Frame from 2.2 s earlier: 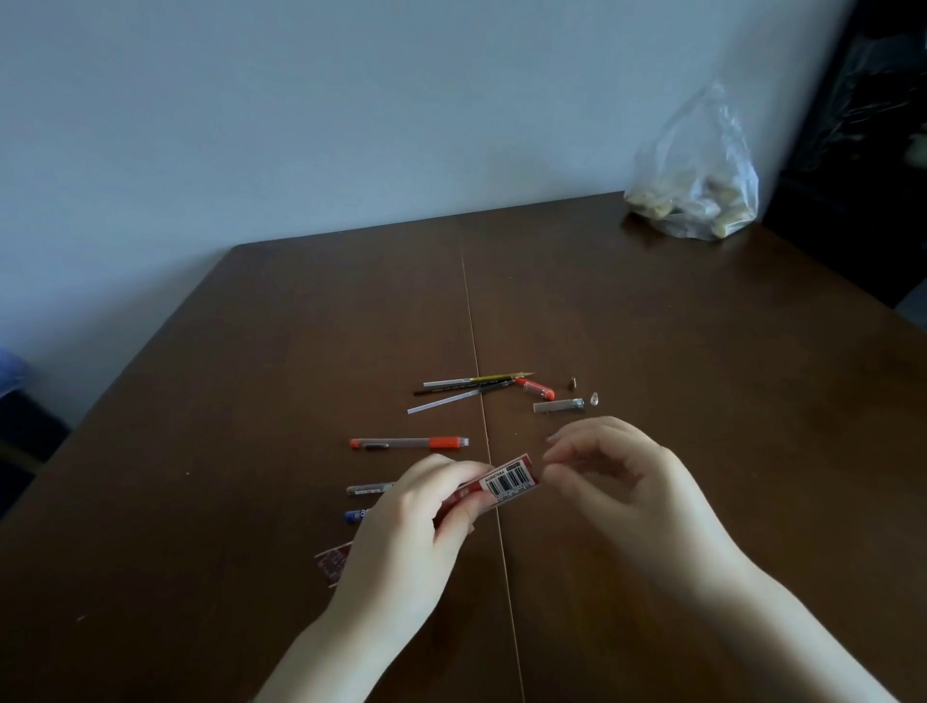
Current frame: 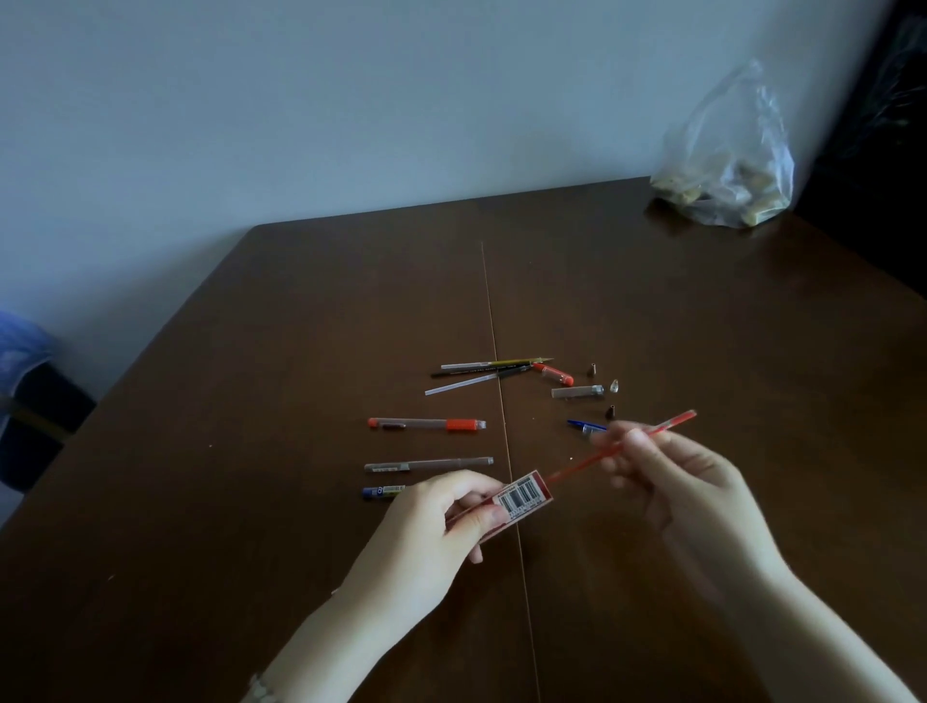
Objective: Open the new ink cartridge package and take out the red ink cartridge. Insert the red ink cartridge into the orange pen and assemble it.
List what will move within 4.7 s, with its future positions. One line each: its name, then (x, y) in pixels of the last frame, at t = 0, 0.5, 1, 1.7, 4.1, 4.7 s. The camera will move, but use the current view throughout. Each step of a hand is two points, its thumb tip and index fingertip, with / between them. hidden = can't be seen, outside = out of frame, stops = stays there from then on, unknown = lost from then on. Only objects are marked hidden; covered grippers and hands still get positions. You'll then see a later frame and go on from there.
red ink refill: (620, 446) (668, 444) (602, 437) (604, 446) hidden hidden
clear gray pen: (429, 464) (429, 464) (463, 427) (487, 447) (482, 531) (366, 493)
right hand: (630, 440)/(601, 434) (665, 409)/(642, 396) (600, 457)/(593, 444) (585, 458)/(562, 439) (539, 509)/(536, 527) (574, 348)/(558, 343)

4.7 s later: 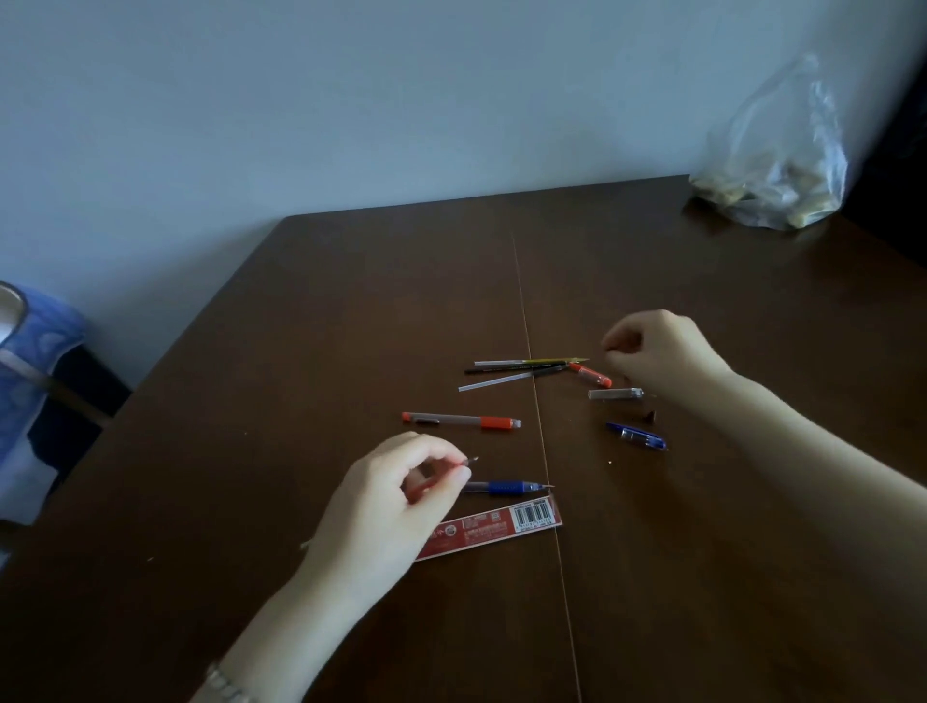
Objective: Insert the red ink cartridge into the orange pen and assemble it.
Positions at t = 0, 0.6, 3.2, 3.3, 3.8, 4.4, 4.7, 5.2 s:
red refill package with barcode: (463, 533) (463, 533) (503, 554) stops
orange-red ink refill: hidden hidden (729, 420) (726, 424) (693, 437) (636, 438) (632, 443) (590, 473)
clear gray pen: (417, 490) (461, 449) (487, 457) stops
orange pen: (461, 420) (461, 420) (461, 420) (461, 420) (479, 404) (485, 454) (493, 453) (540, 481)
left hand: (465, 470)/(475, 458) (499, 436)/(515, 423) (536, 554)/(537, 486) (530, 522)/(529, 463) (500, 401)/(497, 386) (529, 457)/(526, 426) (536, 459)/(538, 423) (573, 488)/(578, 465)
right hand: (616, 349)/(599, 343) (619, 436)/(598, 426) (737, 407)/(719, 401) (737, 412)/(712, 405) (693, 426)/(680, 416) (639, 452)/(608, 426) (637, 454)/(607, 428) (599, 474)/(583, 433)

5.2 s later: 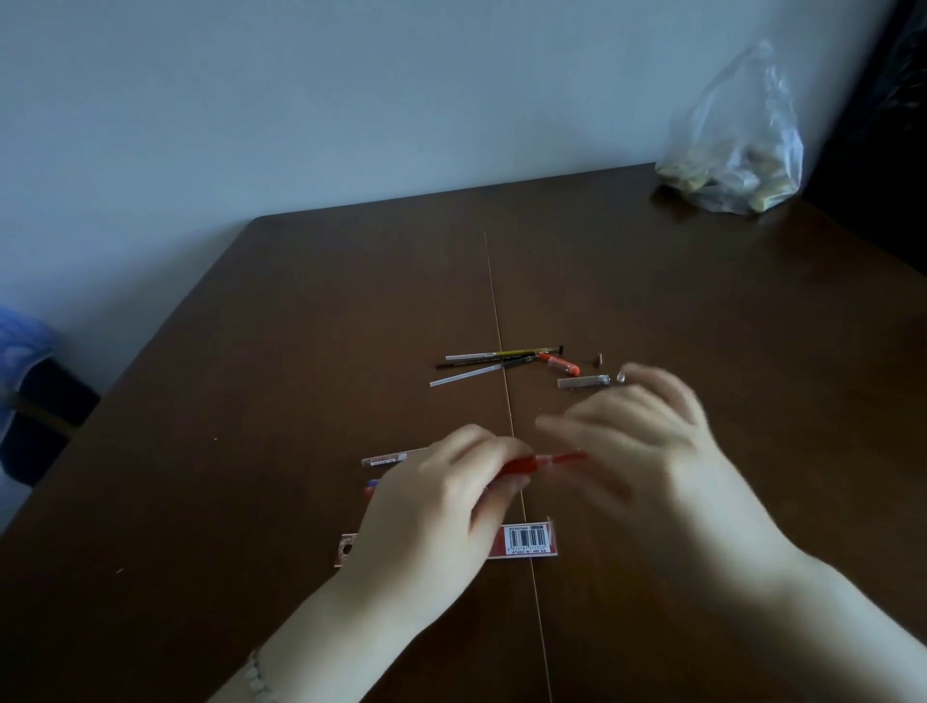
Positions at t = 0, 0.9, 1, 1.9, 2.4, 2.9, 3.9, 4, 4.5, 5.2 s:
orange pen: (500, 470) (461, 501) (506, 501) (426, 473) (451, 457) (509, 480) (517, 496) (517, 495) (522, 495) (527, 501)
metal pen tip cone: (598, 359) (598, 359) (598, 359) (598, 359) (589, 338) (564, 426) (574, 456) (577, 453) (583, 453) (580, 461)
left hand: (531, 475)/(538, 452) (556, 480)/(562, 473) (564, 493)/(568, 491) (461, 455)/(466, 425) (478, 454)/(484, 438) (537, 476)/(548, 460) (567, 479)/(579, 464) (573, 478)/(577, 459) (580, 477)/(583, 458) (577, 482)/(580, 466)
right hand: (555, 460)/(541, 421) (557, 471)/(547, 491) (557, 482)/(554, 503) (588, 327)/(580, 321) (595, 330)/(587, 331) (568, 427)/(551, 423) (580, 441)/(565, 461) (586, 449)/(551, 449) (596, 460)/(556, 458) (601, 474)/(568, 474)

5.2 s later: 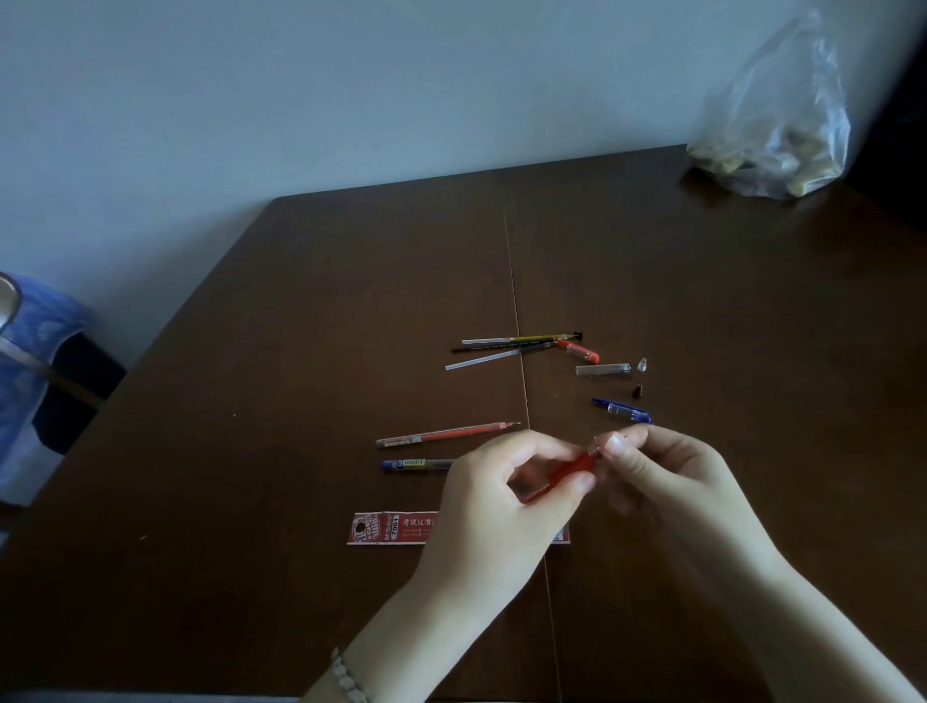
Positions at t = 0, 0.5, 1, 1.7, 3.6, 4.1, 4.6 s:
orange pen: (542, 488) (547, 485) (507, 429) (423, 447) (490, 485) (451, 406) (428, 410)
orange pen cap: (581, 351) (581, 351) (581, 351) hidden (591, 472) (479, 401) (478, 404)
metal pen tip cone: (600, 449) (608, 444) (547, 424) (484, 403) (561, 473) hidden hidden
left hand: (594, 471)/(597, 454) (596, 470)/(602, 450) (533, 412)/(532, 388) (466, 423)/(468, 406) (529, 485)/(549, 468) (456, 393)/(460, 370) (474, 417)/(476, 389)
right hand: (620, 463)/(585, 462) (614, 466)/(571, 454) (542, 390)/(527, 406) (580, 319)/(581, 320) (565, 486)/(550, 460) (634, 446)/(617, 426) (647, 357)/(639, 353)

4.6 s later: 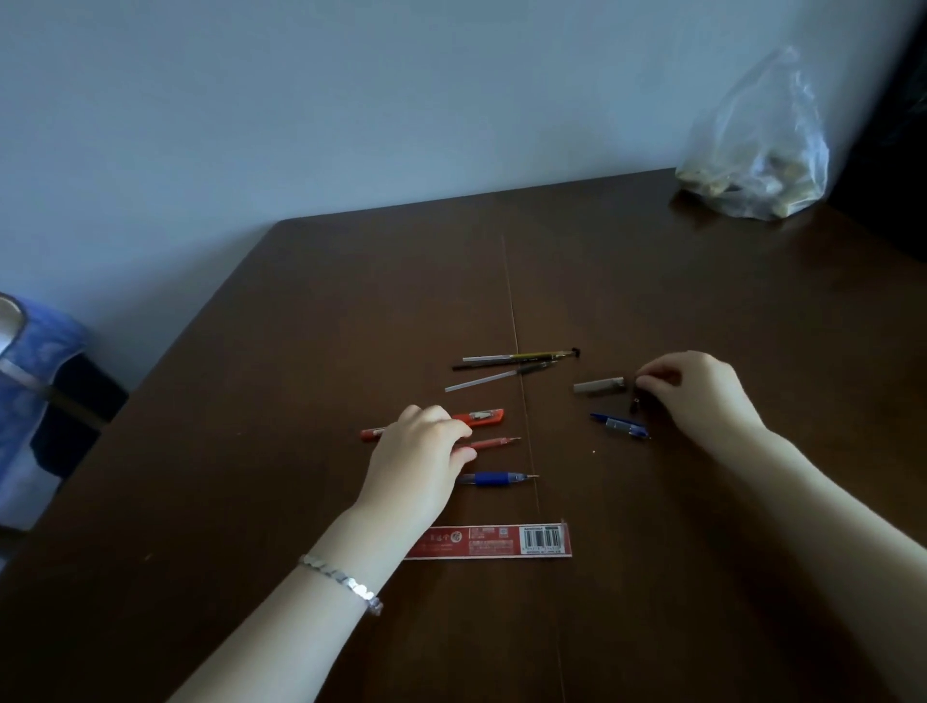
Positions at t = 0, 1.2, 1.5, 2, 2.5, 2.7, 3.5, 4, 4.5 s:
clear gray pen: (475, 445) (520, 503) (527, 509) (527, 516) (527, 523) (525, 522) (538, 503) (448, 463) (454, 484)
clear pen cap: (598, 386) (598, 386) (598, 386) (598, 386) (598, 386) (598, 386) (598, 386) (598, 386) (590, 414)
silvery clear pen tip cone: (637, 380) (589, 454) (597, 465) (604, 474) (609, 489) (603, 486) (536, 438) (505, 416) (522, 439)
left hand: (476, 432)/(478, 405) (551, 492)/(561, 487) (566, 500)/(569, 494) (568, 508)/(571, 498) (572, 516)/(571, 504) (570, 516)/(569, 501) (565, 480)/(570, 463) (479, 444)/(476, 410) (483, 479)/(488, 454)
right hand: (643, 373)/(635, 369) (605, 460)/(591, 436) (591, 478)/(586, 442) (596, 495)/(583, 490) (611, 514)/(586, 495) (592, 495)/(579, 493) (590, 465)/(581, 468) (604, 364)/(603, 346) (604, 425)/(579, 399)

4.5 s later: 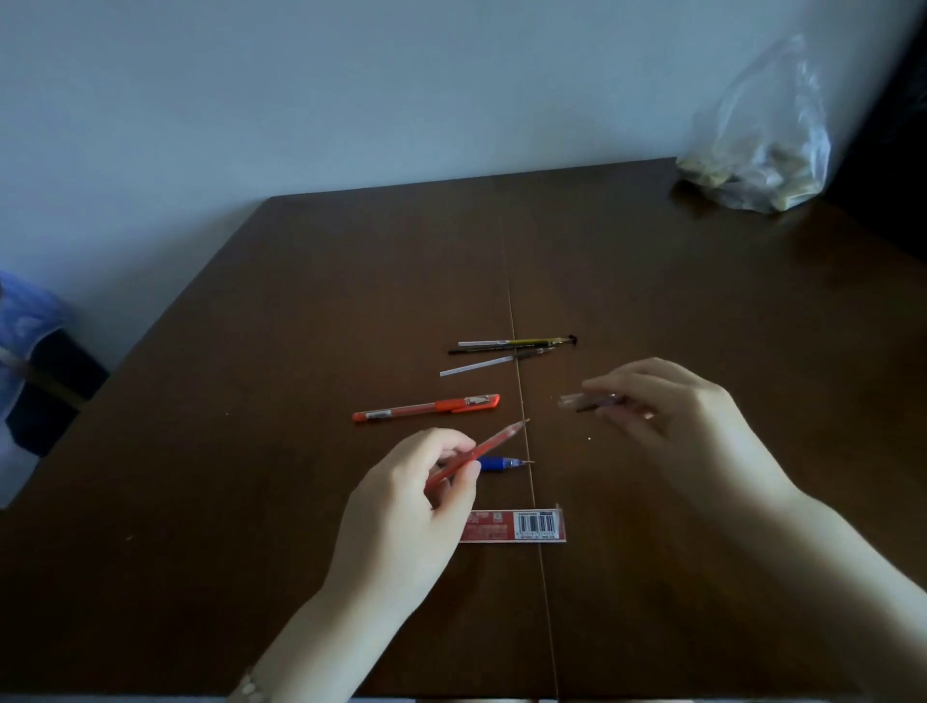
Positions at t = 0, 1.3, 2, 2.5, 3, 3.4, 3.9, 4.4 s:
clear gray pen: (452, 467) (511, 508) (446, 437) (427, 439) stops
blue pen: (485, 464) (485, 464) (485, 464) (480, 471) (517, 470) (522, 478) (530, 480) (538, 481)
clear pen cap: (588, 400) (584, 470) (480, 433) stops
dark metal pen tip cone: (633, 395) (633, 395) (630, 394) (619, 396) (600, 401) (590, 428) (599, 430) (606, 435)
left hand: (479, 463)/(485, 438) (532, 504)/(545, 491) (453, 452)/(455, 425) (486, 470)/(487, 448) (536, 463)/(546, 448) (544, 467)/(558, 458) (560, 469)/(571, 458) (565, 468)/(576, 459)
right hand: (602, 412)/(578, 385) (599, 483)/(586, 452) (634, 397)/(634, 375) (640, 399)/(634, 381) (618, 401)/(586, 391) (590, 430)/(565, 428) (604, 443)/(577, 439) (610, 447)/(572, 434)

